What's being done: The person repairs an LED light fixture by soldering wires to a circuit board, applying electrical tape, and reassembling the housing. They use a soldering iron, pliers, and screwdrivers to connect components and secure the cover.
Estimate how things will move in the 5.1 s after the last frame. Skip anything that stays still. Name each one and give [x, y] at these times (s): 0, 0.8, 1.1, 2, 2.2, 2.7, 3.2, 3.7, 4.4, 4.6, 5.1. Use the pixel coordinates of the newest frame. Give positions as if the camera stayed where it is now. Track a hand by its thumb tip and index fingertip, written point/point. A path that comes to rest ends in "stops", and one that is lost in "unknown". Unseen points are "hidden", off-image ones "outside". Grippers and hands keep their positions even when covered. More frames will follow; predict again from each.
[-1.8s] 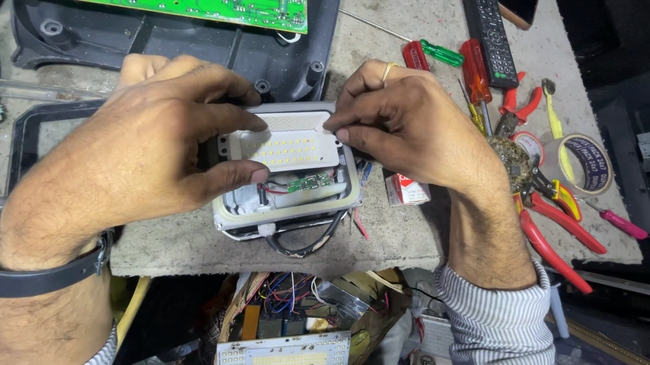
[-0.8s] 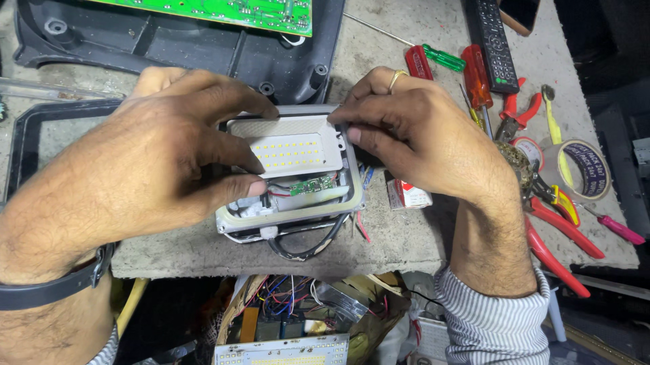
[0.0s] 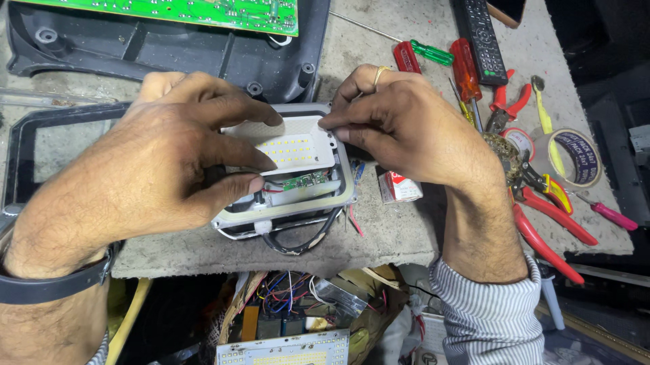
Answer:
grey LED floodlight housing: [281, 170] [285, 172] [285, 170] [283, 190] [272, 198] [280, 190] [287, 163] [288, 163] [286, 166] [289, 164] [286, 171]
white plastic reflector: [283, 145] [279, 145] [275, 142] hidden hidden hidden [279, 139] [281, 140] [279, 142] [283, 139] [267, 141]
long red-handled screwdriver: [410, 65] [410, 65] [410, 65] [410, 65] [410, 65] [410, 65] [426, 109] [525, 58] [389, 5] outside [356, 80]
left hand: [244, 190]/[258, 172] [265, 185]/[266, 47] [264, 187]/[246, 34] [263, 191]/[229, 17] [256, 184]/[229, 24] [261, 186]/[229, 17] [254, 191]/[272, 87] [260, 192]/[264, 67] [263, 192]/[255, 45] [259, 190]/[269, 79] [258, 187]/[238, 26]
right hand: [341, 138]/[327, 118] [395, 90]/[398, 80] [307, 116]/[302, 106] [239, 139]/[251, 143] [233, 139]/[247, 140] [223, 145]/[244, 132] [419, 110]/[440, 101] [545, 7]/[540, 10] [331, 55]/[360, 36] [421, 37]/[430, 41] [277, 118]/[281, 102]

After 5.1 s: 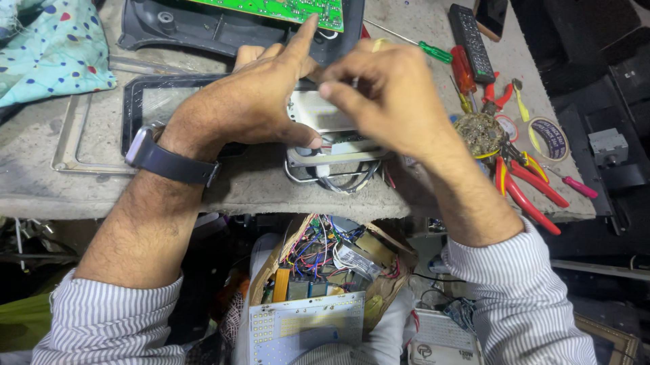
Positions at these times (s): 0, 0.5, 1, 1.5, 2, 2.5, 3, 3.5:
grey LED floodlight housing: [335, 136] [313, 161] [311, 160] [311, 159] [319, 158] [321, 155] [320, 157] [297, 160]
left hand: [310, 150]/[307, 21] [297, 146]/[295, 15] [290, 148]/[293, 11] [293, 144]/[293, 11] [299, 151]/[298, 14] [307, 155]/[304, 12] [299, 149]/[303, 13] [286, 148]/[296, 12]
right hand: [336, 90]/[339, 79] [286, 106]/[299, 99] [292, 105]/[300, 101] [287, 111]/[299, 98] [289, 111]/[307, 97] [295, 109]/[301, 103] [291, 108]/[307, 105] [278, 104]/[297, 90]

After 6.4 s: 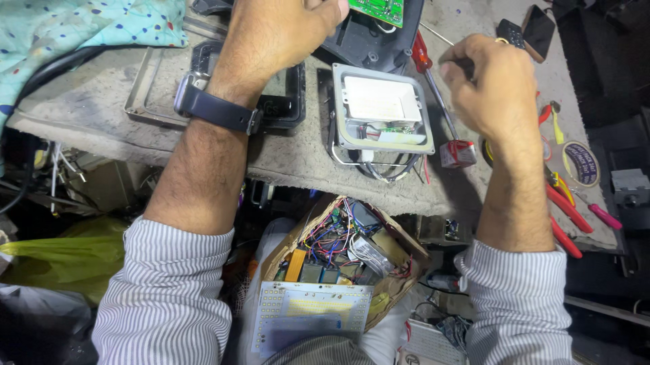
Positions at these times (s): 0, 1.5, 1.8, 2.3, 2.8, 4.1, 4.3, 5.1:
grey LED floodlight housing: [382, 117] [463, 122] [434, 153] [401, 147] stops
white plastic reflector: [382, 100] [471, 106] [435, 137] [403, 131] [395, 136] [395, 136] [395, 136] [400, 131]
long red-handled screwdriver: [428, 73] [428, 73] [428, 73] [428, 73] [428, 73] [428, 73] [428, 73] [514, 37]
right hand: [439, 69]/[447, 55] [471, 174]/[511, 147] [432, 198]/[463, 178] [396, 192]/[426, 163] [429, 121]/[441, 107] [374, 128]/[370, 118] [376, 119]/[373, 110] [501, 59]/[495, 65]

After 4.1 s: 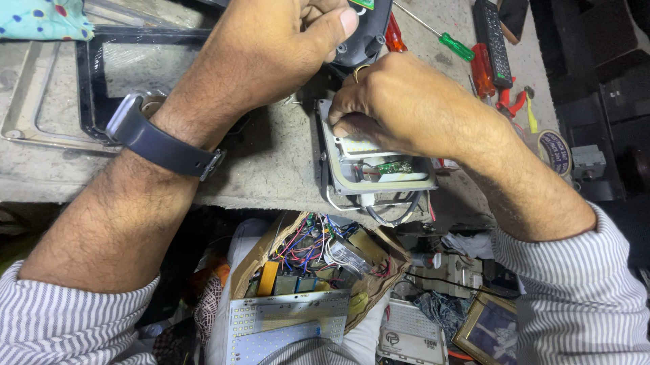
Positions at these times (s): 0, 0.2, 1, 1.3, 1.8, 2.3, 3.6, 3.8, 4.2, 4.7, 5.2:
white plastic reflector: [366, 144] [366, 144] [375, 134] stops
long red-handled screwdriver: [398, 47] [398, 47] [501, 22] [480, 23] [464, 18] [455, 22] [444, 36] [415, 25] [418, 30] [442, 106] [444, 130]
left hand: [347, 19]/[328, 38] [348, 25]/[341, 32] [333, 86]/[349, 71] [328, 107]/[347, 79] [325, 112]/[354, 85] [326, 112]/[342, 93] [326, 116]/[337, 91] [328, 114]/[340, 91] [322, 115]/[337, 95] [336, 121]/[355, 77] [345, 145]/[350, 106]
right hand: [346, 131]/[341, 119] [347, 122]/[343, 110] [484, 47]/[477, 53] [410, 67]/[426, 57] [384, 80]/[398, 63] [374, 86]/[393, 76] [368, 78]/[379, 59] [362, 55]/[372, 57] [377, 72]/[379, 66] [435, 130]/[421, 132] [431, 151]/[412, 157]

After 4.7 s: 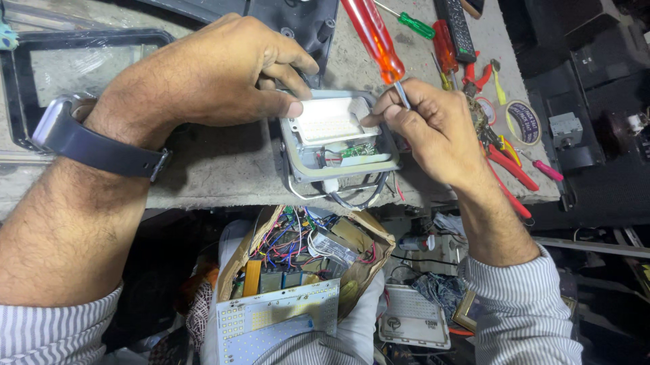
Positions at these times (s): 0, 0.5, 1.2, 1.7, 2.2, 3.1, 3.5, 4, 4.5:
grey LED floodlight housing: [338, 139] [338, 144] [344, 144] [344, 142] [345, 143] [342, 144] [341, 145] [346, 148] [350, 145]
white plastic reflector: [333, 120] [334, 124] [336, 123] [337, 123] [336, 124] [346, 121] [341, 123] [342, 128] [345, 126]
long red-handled screwdriver: [397, 84] [401, 109] [427, 89] [473, 80] [415, 100] [589, 18] outside [405, 28] [404, 40]
left hand: [293, 110]/[308, 64] [304, 134]/[306, 94] [312, 158]/[318, 103] [315, 156]/[322, 101] [313, 151]/[308, 104] [352, 153]/[341, 108] [360, 155]/[342, 104] [355, 160]/[342, 102] [355, 155]/[339, 97]
right hand: [395, 110]/[382, 113] [393, 132]/[376, 140] [417, 112]/[399, 114] [472, 91]/[442, 97] [403, 112]/[401, 123] [558, 34]/[528, 35] [389, 38]/outside [366, 40]/[381, 15] [375, 53]/[375, 32]

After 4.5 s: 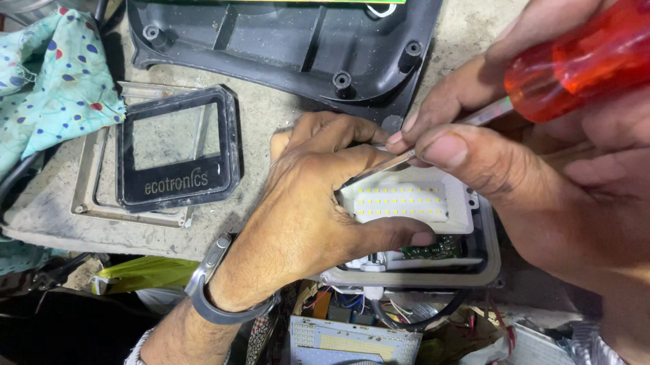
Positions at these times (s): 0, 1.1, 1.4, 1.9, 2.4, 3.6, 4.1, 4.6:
grey LED floodlight housing: [414, 231] [409, 233] [404, 241] [404, 229] [402, 230] [408, 211] [404, 228] [408, 215]
white plastic reflector: [411, 202] [404, 202] [383, 200] [393, 188] [383, 189] [404, 190] [398, 205] [401, 193]
long red-handled screwdriver: [508, 105] [455, 130] [312, 94] [332, 90] [328, 99] [379, 52] [365, 54] [434, 105]
left hand: [421, 246]/[411, 159] [411, 242]/[391, 165] [407, 240]/[398, 136] [406, 224]/[393, 145] [410, 229]/[390, 141] [382, 155]/[351, 171] [395, 263]/[394, 143] [394, 253]/[376, 88]
right hand: [438, 135]/[454, 87] [396, 161]/[401, 109] [299, 169]/[313, 139] [304, 153]/[356, 151] [302, 156]/[335, 157] [485, 110]/[527, 7] [486, 51]/[522, 15] unknown

